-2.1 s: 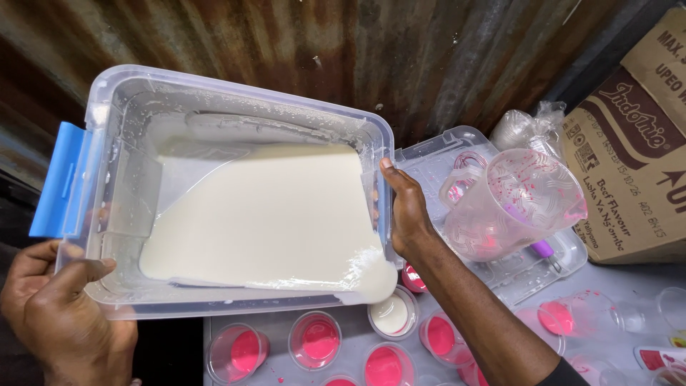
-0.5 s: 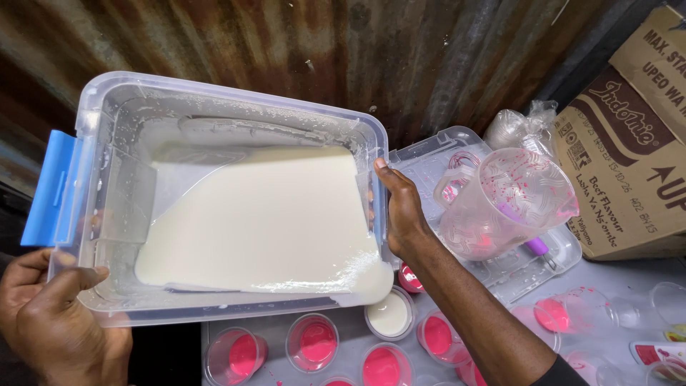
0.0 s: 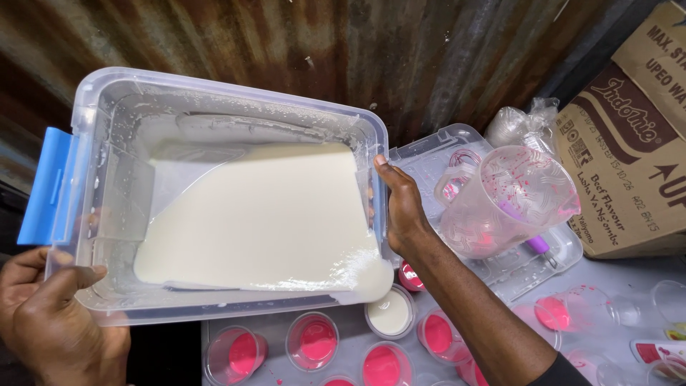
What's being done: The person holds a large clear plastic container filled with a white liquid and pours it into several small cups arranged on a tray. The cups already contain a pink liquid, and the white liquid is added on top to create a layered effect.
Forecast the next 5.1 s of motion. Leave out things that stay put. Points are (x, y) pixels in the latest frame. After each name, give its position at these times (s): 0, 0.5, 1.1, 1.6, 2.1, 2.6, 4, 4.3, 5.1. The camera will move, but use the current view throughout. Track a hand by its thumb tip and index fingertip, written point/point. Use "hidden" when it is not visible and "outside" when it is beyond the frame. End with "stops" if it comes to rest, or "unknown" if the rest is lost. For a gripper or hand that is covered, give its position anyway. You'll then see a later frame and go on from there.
large clear plastic container with blue latches: (222, 197) (220, 197) (221, 196) (221, 198) (221, 197) (221, 198) (187, 216) (163, 222) (154, 220)
left hand: (99, 268)/(62, 261) (100, 266)/(61, 263) (97, 267)/(64, 265) (98, 270)/(61, 265) (97, 272)/(60, 264) (97, 271)/(61, 263) (51, 286)/(16, 274) (22, 298)/outside (15, 301)/outside
right hand: (377, 157)/(376, 183) (377, 156)/(376, 181) (377, 156)/(377, 180) (378, 155)/(378, 180) (378, 155)/(377, 180) (376, 155)/(376, 180) (333, 165)/(338, 192) (314, 173)/(316, 197) (314, 176)/(314, 197)

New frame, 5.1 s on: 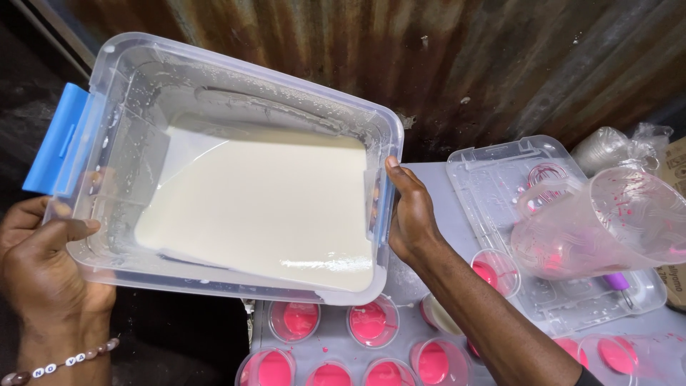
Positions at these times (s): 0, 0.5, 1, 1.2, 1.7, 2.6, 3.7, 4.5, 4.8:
left hand: (93, 225)/(63, 216) (89, 229)/(59, 212) (91, 227)/(59, 213) (93, 228)/(64, 214) (91, 226)/(62, 215) (86, 228)/(56, 216) (86, 227)/(53, 216) (81, 229)/(46, 214) (80, 230)/(45, 218)

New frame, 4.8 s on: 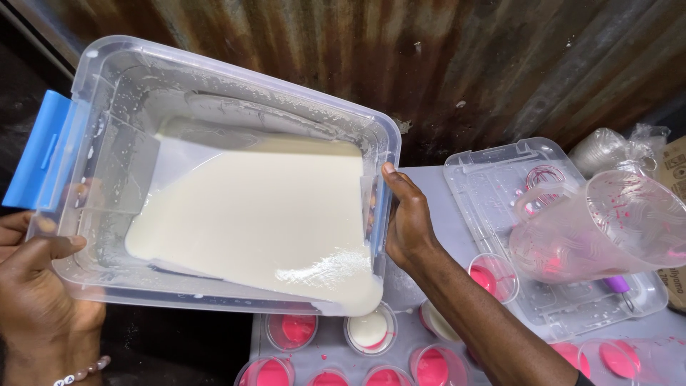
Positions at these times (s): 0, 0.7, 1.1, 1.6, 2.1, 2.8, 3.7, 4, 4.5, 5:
large clear plastic container with blue latches: (224, 180) (223, 180) (222, 180) (220, 179) (219, 180) (219, 181) (219, 181) (221, 184) (227, 195) (222, 201)
left hand: (77, 242)/(41, 231) (73, 242)/(37, 223) (72, 243)/(37, 226) (68, 243)/(35, 225) (67, 244)/(32, 230) (69, 242)/(29, 227) (66, 243)/(30, 230) (69, 243)/(39, 229) (86, 253)/(62, 236) (81, 261)/(58, 243)
right hand: (387, 165)/(381, 189) (386, 165)/(381, 190) (387, 165)/(381, 187) (386, 165)/(381, 187) (384, 164)/(380, 189) (382, 164)/(379, 187) (382, 162)/(379, 185) (382, 163)/(372, 180) (379, 160)/(374, 182) (369, 155)/(367, 179)

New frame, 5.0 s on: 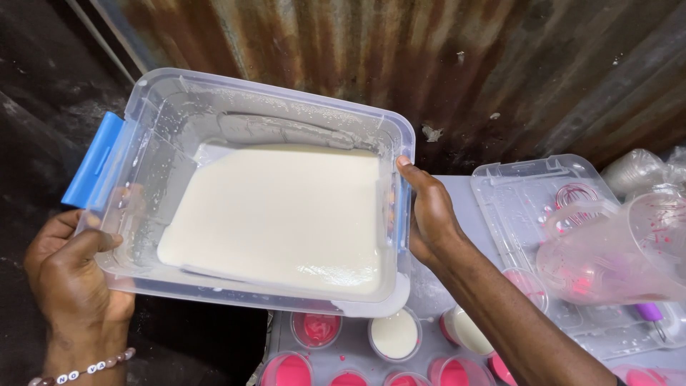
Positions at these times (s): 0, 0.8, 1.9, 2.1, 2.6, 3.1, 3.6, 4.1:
large clear plastic container with blue latches: (255, 194) (195, 192) (195, 179) stops
left hand: (116, 243)/(96, 224) (56, 223)/(36, 226) (46, 201)/(52, 210) (45, 204)/(51, 212) (42, 202)/(54, 210) (40, 202)/(52, 214) (41, 202)/(53, 215) (34, 204)/(53, 223)
right hand: (401, 158)/(397, 182) (333, 157)/(316, 163) (333, 156)/(332, 175) stops

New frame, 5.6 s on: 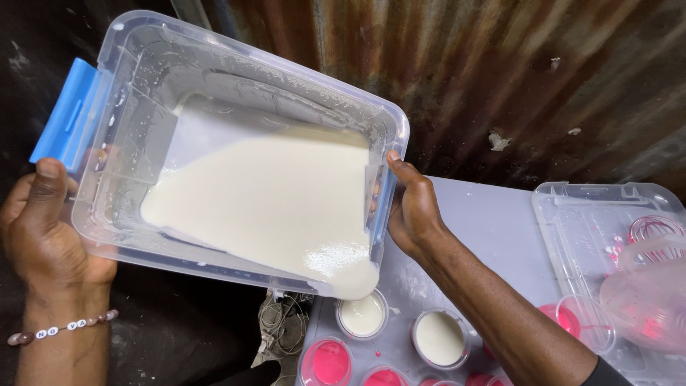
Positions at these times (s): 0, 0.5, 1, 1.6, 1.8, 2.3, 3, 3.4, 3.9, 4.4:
large clear plastic container with blue latches: (239, 159) (238, 159) (234, 160) (244, 171) (244, 173) (236, 181) (210, 202) (202, 207) (197, 210) (194, 211)
left hand: (50, 163)/(70, 194) (47, 161)/(71, 193) (36, 163)/(61, 193) (67, 168)/(78, 179) (71, 171)/(76, 181) (56, 179)/(68, 190) (12, 201)/(26, 230) outside/(16, 241) outside/(10, 255) outside/(1, 258)
right hand: (392, 154)/(386, 171) (391, 153)/(384, 172) (390, 151)/(381, 169) (391, 153)/(380, 167) (391, 156)/(374, 165) (385, 157)/(367, 164) (366, 178)/(362, 202) (363, 186)/(345, 194) (363, 190)/(359, 214) (362, 191)/(358, 214)

